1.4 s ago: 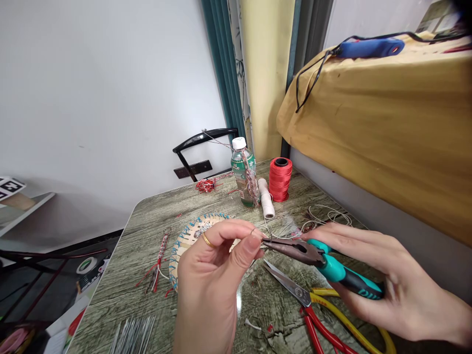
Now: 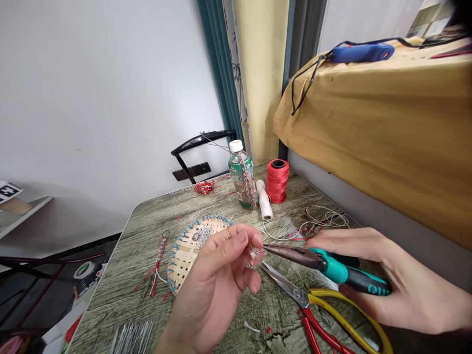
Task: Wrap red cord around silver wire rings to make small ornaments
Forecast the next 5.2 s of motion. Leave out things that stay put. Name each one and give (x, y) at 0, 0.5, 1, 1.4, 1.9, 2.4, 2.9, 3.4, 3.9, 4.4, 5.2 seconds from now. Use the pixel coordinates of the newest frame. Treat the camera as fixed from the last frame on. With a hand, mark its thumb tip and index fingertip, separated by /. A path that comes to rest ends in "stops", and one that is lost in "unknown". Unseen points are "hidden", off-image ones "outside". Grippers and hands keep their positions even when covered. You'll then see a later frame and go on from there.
teal-handled needle-nose pliers: (324, 263) (325, 247) (321, 248) (324, 250) (324, 248) (322, 250) stops
silver wire ring: (256, 249) (250, 238) (259, 236) (263, 238) (266, 239) stops
left hand: (252, 234)/(258, 244) (248, 228)/(245, 230) (260, 232)/(261, 237) (264, 234)/(266, 242) (265, 235)/(267, 244) (265, 237)/(265, 244) (266, 239)/(265, 246) stops
right hand: (339, 274)/(304, 259) (338, 264)/(321, 217) (338, 266)/(320, 212) (342, 264)/(326, 214) (342, 259)/(324, 213) (337, 262)/(322, 218) (340, 256)/(321, 220) (342, 258)/(320, 219) (342, 251)/(320, 222) (341, 253)/(319, 221) (343, 254)/(321, 228)

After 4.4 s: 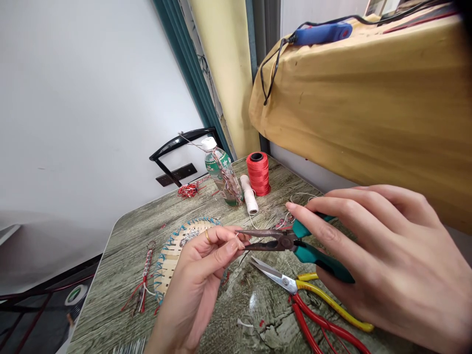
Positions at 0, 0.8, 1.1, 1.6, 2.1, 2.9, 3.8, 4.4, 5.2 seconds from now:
teal-handled needle-nose pliers: (294, 242) (296, 242) (296, 242) (307, 229) hidden hidden (287, 244) stops
silver wire ring: (240, 240) (241, 240) (241, 240) (226, 231) (200, 245) (277, 252) (288, 266) (297, 281) (303, 283)
left hand: (242, 236)/(240, 248) (242, 238)/(240, 248) (242, 239)/(240, 249) (225, 227)/(227, 233) (208, 235)/(216, 262) (273, 245)/(279, 254) (288, 257)/(288, 275) (295, 260)/(298, 287) (296, 274)/(302, 289)
right hand: (314, 240)/(290, 212) (316, 240)/(294, 218) (315, 239)/(295, 219) (320, 237)/(300, 203) unknown

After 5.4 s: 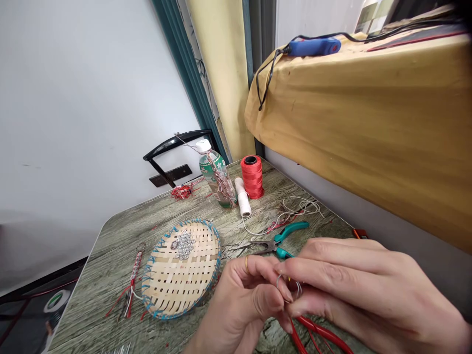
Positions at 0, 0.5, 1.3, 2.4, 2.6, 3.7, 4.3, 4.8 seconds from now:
silver wire ring: (289, 286) (284, 291) (279, 274) (268, 265) (276, 266) (243, 247) (228, 253) (210, 238)
left hand: (288, 290)/(286, 297) (281, 288)/(276, 299) (276, 268)/(273, 287) (268, 265)/(264, 281) (276, 271)/(268, 281) (243, 242)/(248, 246) (233, 239)/(222, 231) (214, 239)/(200, 229)
right hand: (294, 310)/(283, 302) (279, 310)/(283, 285) (280, 268)/(294, 289) (277, 285)/(269, 251) (280, 282)/(267, 259) (296, 263)/(288, 245) (297, 255)/(287, 245) unknown

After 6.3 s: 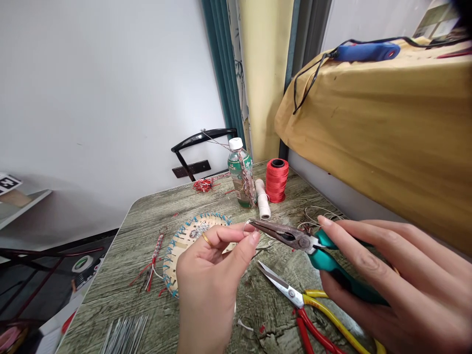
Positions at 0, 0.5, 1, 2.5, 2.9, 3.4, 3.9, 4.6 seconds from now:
teal-handled needle-nose pliers: (314, 245) (318, 249) (319, 276) (326, 232) (354, 253) (376, 256) (392, 261) (388, 262)
silver wire ring: (249, 230) (250, 235) (254, 250) (292, 261) (315, 275) (334, 294) (339, 302) (340, 304)
left hand: (252, 234)/(250, 241) (250, 228)/(244, 233) (254, 234)/(253, 234) (287, 251)/(287, 250) (310, 267)/(305, 266) (342, 302)/(325, 279) (343, 301)/(329, 286) (331, 301)/(341, 319)
right hand: (329, 267)/(318, 228) (329, 270)/(308, 233) (343, 306)/(304, 281) (330, 267)/(306, 241) (315, 268)/(320, 268) (336, 281)/(345, 276) (347, 297)/(361, 286) (344, 293)/(357, 279)

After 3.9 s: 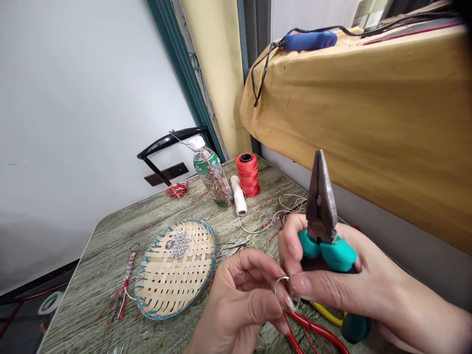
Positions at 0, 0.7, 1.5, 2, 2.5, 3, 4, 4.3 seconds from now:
teal-handled needle-nose pliers: (324, 244) (321, 246) (316, 243) (319, 252) (308, 237) (297, 245) (292, 262) (298, 257)
silver wire ring: (285, 293) (285, 296) (273, 275) (267, 271) (250, 270) (239, 270) (228, 280) (230, 276)
left hand: (291, 290)/(280, 278) (278, 295)/(286, 311) (272, 266)/(268, 282) (260, 268)/(270, 275) (237, 256)/(248, 275) (225, 256)/(239, 278) (217, 257)/(226, 295) (220, 253)/(231, 281)
right hand: (289, 289)/(303, 273) (286, 285)/(301, 266) (272, 274)/(287, 259) (271, 262)/(286, 266) (287, 240)/(282, 231) (290, 234)/(287, 234) (284, 265)/(283, 269) (291, 252)/(282, 244)

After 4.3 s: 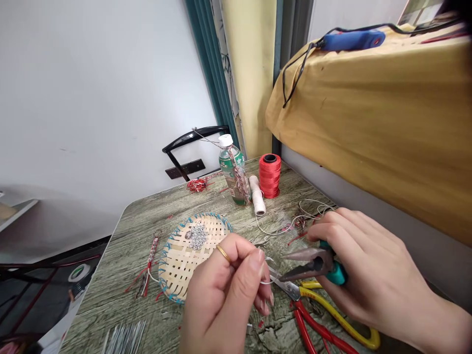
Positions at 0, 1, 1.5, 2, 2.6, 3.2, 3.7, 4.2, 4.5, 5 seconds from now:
teal-handled needle-nose pliers: (330, 264) (333, 266) (328, 281) (332, 266) (329, 258) (316, 247) (312, 270) (317, 235) (315, 245) (315, 253)
silver wire ring: (268, 270) (273, 289) (277, 281) (262, 259) (262, 257) (264, 245) (243, 235) (260, 248) (259, 254) (255, 253)
left hand: (256, 247)/(269, 275) (268, 261)/(274, 301) (265, 255)/(281, 299) (247, 243)/(267, 271) (249, 248)/(259, 276) (258, 239)/(264, 240) (237, 233)/(245, 234) (252, 240)/(267, 254) (256, 241)/(269, 271) (259, 240)/(264, 268)
right hand: (321, 258)/(313, 248) (327, 251)/(324, 255) (319, 281)/(324, 293) (321, 277)/(315, 272) (341, 247)/(333, 260) (325, 272)/(307, 243) (332, 278)/(290, 252) (320, 250)/(298, 221) (310, 251)/(292, 236) (310, 259)/(291, 241)

